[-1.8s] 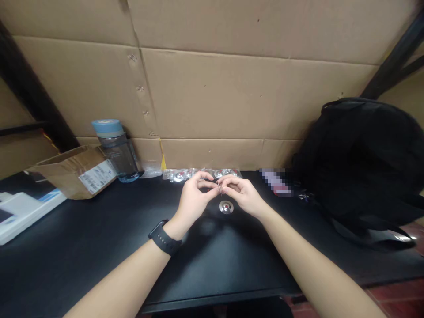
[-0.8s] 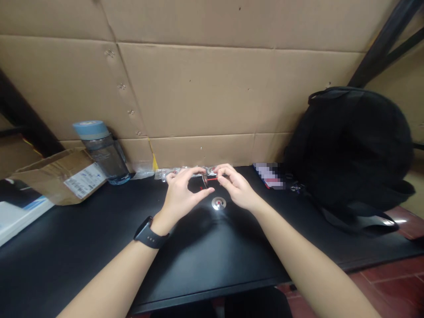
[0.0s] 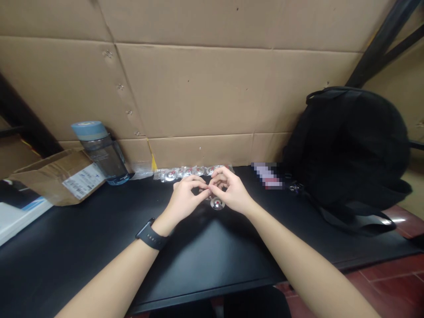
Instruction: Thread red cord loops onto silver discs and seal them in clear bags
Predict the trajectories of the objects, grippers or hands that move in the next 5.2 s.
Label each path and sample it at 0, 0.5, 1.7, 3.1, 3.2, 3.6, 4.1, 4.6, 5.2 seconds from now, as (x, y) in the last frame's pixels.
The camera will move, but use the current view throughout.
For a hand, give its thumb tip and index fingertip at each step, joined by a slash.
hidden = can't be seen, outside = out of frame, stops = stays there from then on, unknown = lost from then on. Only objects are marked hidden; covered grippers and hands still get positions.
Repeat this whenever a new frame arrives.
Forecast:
silver disc with red loop: (208, 192) (205, 225) (204, 222) (206, 184) (206, 184) (207, 186) (206, 187) (207, 188) (212, 184)
silver disc with red loop: (217, 203) (217, 203) (217, 203) (207, 184) (207, 184) (208, 185) (206, 187) (205, 188) (212, 185)
left hand: (210, 190)/(210, 191) (210, 224)/(212, 225) (203, 198)/(204, 197) (201, 181)/(201, 184) (203, 182)/(202, 185) (204, 184)/(203, 186) (204, 185)/(205, 186) (205, 185)/(205, 186) (142, 178)/(145, 172)
right hand: (209, 187)/(212, 179) (229, 182)/(228, 183) (238, 192)/(234, 181) (209, 184)/(210, 185) (209, 183)/(211, 184) (209, 183)/(212, 184) (206, 200)/(205, 180) (206, 199)/(206, 182) (213, 194)/(211, 180)

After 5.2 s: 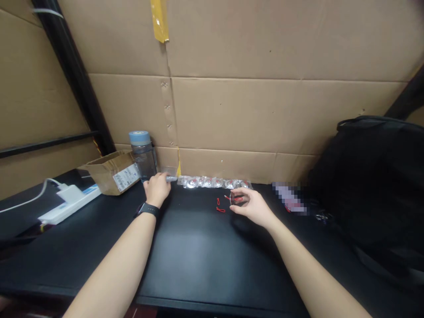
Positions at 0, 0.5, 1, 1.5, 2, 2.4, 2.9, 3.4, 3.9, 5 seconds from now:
silver disc with red loop: (231, 198) (233, 197) (246, 190) (250, 203) (248, 209) (239, 210) (233, 210) hidden hidden hidden
silver disc with red loop: (232, 198) (235, 197) (248, 190) (252, 203) (249, 209) (240, 210) (235, 210) hidden hidden hidden
small clear plastic bag: (170, 179) (193, 185) (225, 192) (234, 207) (233, 205) (231, 204) (230, 204) (235, 209) (233, 213) (232, 208)
left hand: (169, 182)/(171, 176) (160, 178)/(160, 177) (216, 199)/(217, 201) (236, 231)/(240, 218) (236, 236)/(242, 220) (229, 238)/(239, 223) (226, 238)/(238, 226) unknown
right hand: (232, 208)/(231, 193) (233, 206)/(232, 194) (245, 197)/(250, 186) (248, 212)/(251, 204) (248, 217)/(248, 207) (237, 221)/(243, 214) (238, 219)/(241, 211) (234, 205)/(237, 201) (238, 207)/(237, 199) (236, 206)/(240, 204)

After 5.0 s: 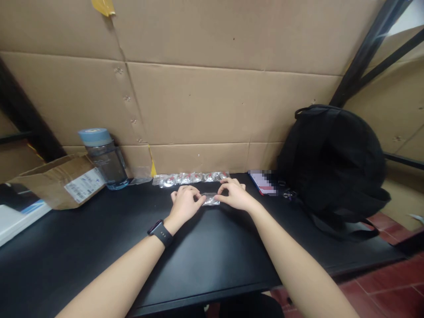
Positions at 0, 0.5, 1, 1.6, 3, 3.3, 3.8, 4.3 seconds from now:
small clear plastic bag: (211, 200) (205, 202) (210, 194) (212, 197) (209, 193) (209, 191) (207, 187) (202, 174)
left hand: (205, 196)/(201, 203) (203, 198)/(200, 197) (205, 200)/(204, 190) (202, 197)/(205, 189) (202, 194)/(202, 184) (203, 194)/(201, 182) (198, 190)/(198, 181) (188, 188)/(191, 187)
right hand: (215, 198)/(218, 195) (211, 213)/(200, 205) (215, 196)/(212, 189) (220, 200)/(215, 190) (216, 195)/(215, 185) (215, 191)/(215, 192) (214, 188)/(214, 189) (210, 173)/(211, 174)

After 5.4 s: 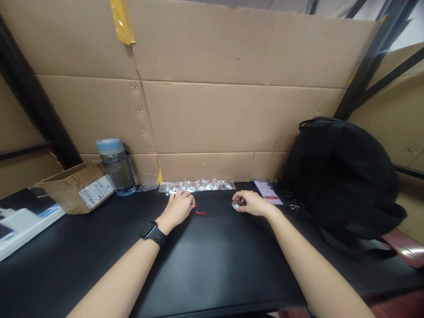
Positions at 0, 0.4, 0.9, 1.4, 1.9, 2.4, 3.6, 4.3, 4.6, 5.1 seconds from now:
silver disc: (237, 204) (236, 204) (236, 203) (232, 201) (220, 198) (214, 198) (213, 198) stops
red cord loop: (196, 206) (200, 203) (204, 201) (206, 201) (209, 200) (213, 199) hidden (211, 199) stops
left hand: (193, 204)/(192, 207) (198, 202)/(198, 204) (203, 200)/(202, 203) (204, 200)/(204, 202) (208, 198)/(208, 202) stops
right hand: (238, 210)/(233, 201) (239, 211)/(231, 200) (239, 211)/(231, 200) (236, 209)/(227, 197) (224, 206)/(220, 186) (216, 207)/(220, 185) (214, 209)/(219, 191) (212, 209)/(217, 195) (214, 205)/(218, 196) (215, 201)/(218, 195)

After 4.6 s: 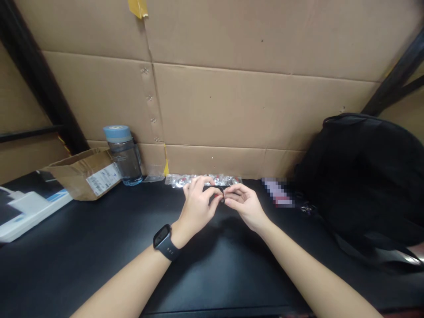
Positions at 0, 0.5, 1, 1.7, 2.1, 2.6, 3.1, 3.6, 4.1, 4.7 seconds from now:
silver disc: (223, 195) (225, 198) (219, 205) (225, 212) stops
silver disc: hidden hidden hidden (247, 200) (247, 206) (244, 211) (243, 209) (227, 198) (221, 198) (222, 199)
red cord loop: (223, 197) (225, 197) (223, 202) (226, 210) (226, 210) (226, 210) (226, 210) hidden hidden hidden
red cord loop: hidden hidden hidden (210, 212) (212, 211) (213, 207) (213, 204) (219, 198) (219, 196) (221, 199)
left hand: (219, 194)/(220, 196) (220, 196)/(221, 198) (225, 209)/(224, 203) (209, 209)/(209, 212) (211, 207)/(210, 210) (211, 203)/(210, 206) (210, 204)/(210, 206) (217, 197)/(218, 199) stops
right hand: (226, 202)/(229, 192) (226, 198)/(229, 192) (227, 198)/(225, 192) (246, 205)/(241, 195) (245, 208)/(246, 200) (249, 221)/(239, 207) (247, 221)/(238, 206) (229, 208)/(224, 192) (223, 208)/(223, 192) (222, 208)/(223, 195)

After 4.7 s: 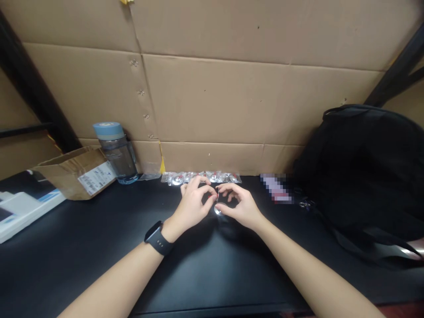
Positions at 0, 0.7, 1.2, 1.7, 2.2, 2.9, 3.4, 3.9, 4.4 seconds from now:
silver disc: (219, 210) (219, 210) (219, 210) (219, 210) (220, 209) (219, 197) (218, 199) (219, 199) (224, 193)
silver disc: (217, 196) (217, 195) (220, 195) (215, 203) (209, 204) (217, 197) (217, 199) (218, 199) (223, 193)
red cord loop: hidden hidden hidden hidden (222, 207) (224, 196) (222, 201) (224, 202) (229, 196)
left hand: (214, 195)/(215, 197) (213, 195)/(215, 195) (216, 193)/(216, 194) (220, 204)/(220, 201) (211, 200)/(212, 201) (215, 195)/(215, 197) (215, 196)/(216, 199) (213, 194)/(212, 198) (157, 184)/(151, 183)
right hand: (218, 206)/(218, 192) (218, 205)/(219, 192) (222, 196)/(220, 196) (223, 196)/(222, 199) (223, 209)/(221, 208) (221, 196)/(222, 197) (220, 197)/(217, 189) (217, 207)/(215, 193) (223, 199)/(221, 187)

